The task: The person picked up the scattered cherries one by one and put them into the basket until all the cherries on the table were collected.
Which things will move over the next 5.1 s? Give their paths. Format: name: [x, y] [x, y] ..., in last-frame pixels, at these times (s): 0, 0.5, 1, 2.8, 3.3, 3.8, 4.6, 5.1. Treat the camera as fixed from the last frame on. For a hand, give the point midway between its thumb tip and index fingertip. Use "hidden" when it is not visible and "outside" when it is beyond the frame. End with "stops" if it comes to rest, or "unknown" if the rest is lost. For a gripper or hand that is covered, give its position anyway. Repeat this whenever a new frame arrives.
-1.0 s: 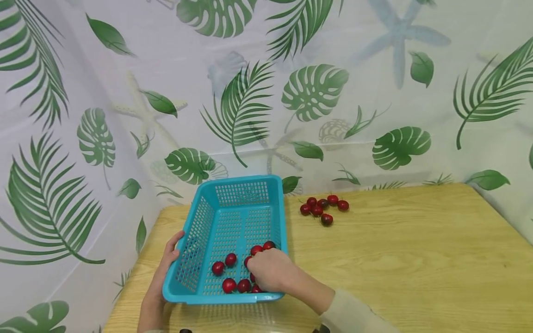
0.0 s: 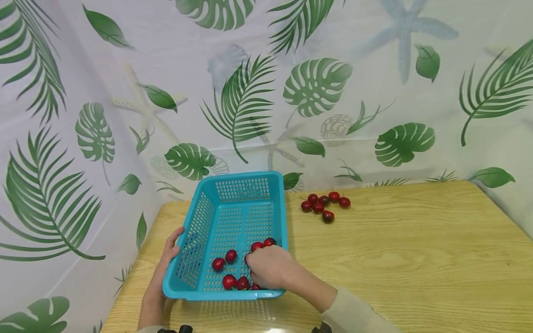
right hand: [268, 264] [262, 257] [260, 250] [347, 217] [344, 215] [325, 215] [329, 219] [333, 217]

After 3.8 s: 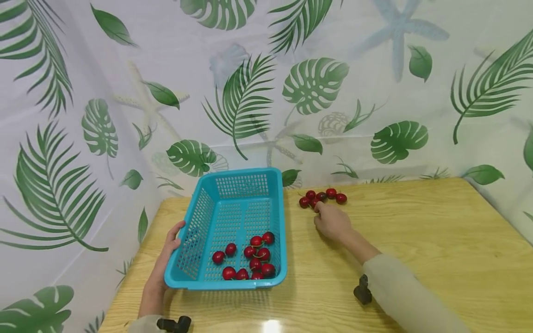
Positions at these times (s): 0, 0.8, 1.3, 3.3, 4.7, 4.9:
red cherry: [315, 203] [315, 203] [316, 205] [235, 230] [242, 262] [242, 263]
right hand: [322, 211] [326, 215] [330, 213] [266, 230] [270, 249] [271, 250]

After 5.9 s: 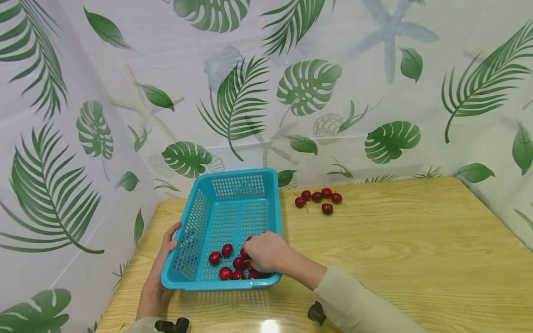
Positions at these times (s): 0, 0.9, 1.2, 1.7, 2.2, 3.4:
right hand: [265, 252] [285, 212] [321, 205] [344, 208] [340, 209] [332, 206]

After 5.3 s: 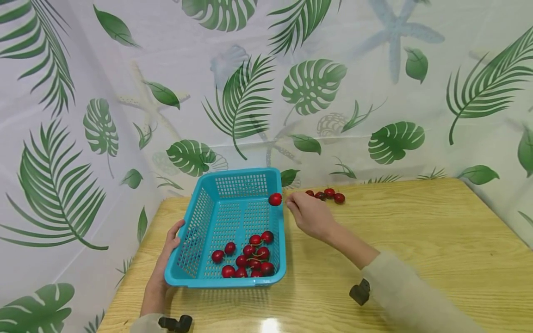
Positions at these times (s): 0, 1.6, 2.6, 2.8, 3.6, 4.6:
red cherry: [275, 199] [232, 262] stops
right hand: [294, 202] [259, 258] [258, 252] [254, 247] [295, 200] [324, 208]

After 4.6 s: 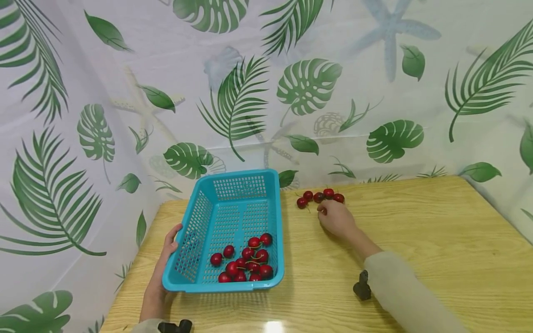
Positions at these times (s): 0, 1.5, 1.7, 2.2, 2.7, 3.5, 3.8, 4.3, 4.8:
red cherry: [302, 203] [310, 205] [312, 202] [304, 202] [282, 204] [235, 243] [230, 249] [222, 260] [226, 260]
right hand: [323, 208] [323, 210] [325, 207] [320, 204] [301, 206] [259, 240] [253, 245] [251, 257] [251, 258]

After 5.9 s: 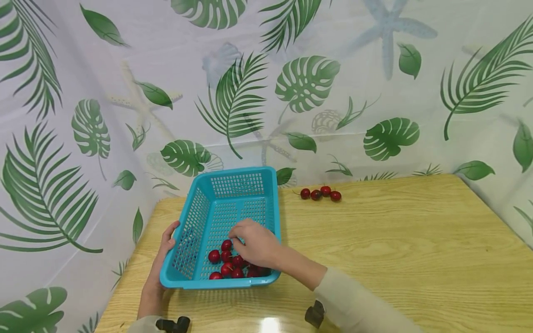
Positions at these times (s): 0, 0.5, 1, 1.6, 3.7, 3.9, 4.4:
red cherry: [336, 196] [336, 196] [336, 196] [336, 196] [336, 200] [338, 198] [329, 187]
right hand: [243, 233] [285, 197] [327, 191] [342, 188] [352, 203] [356, 203] [344, 193]

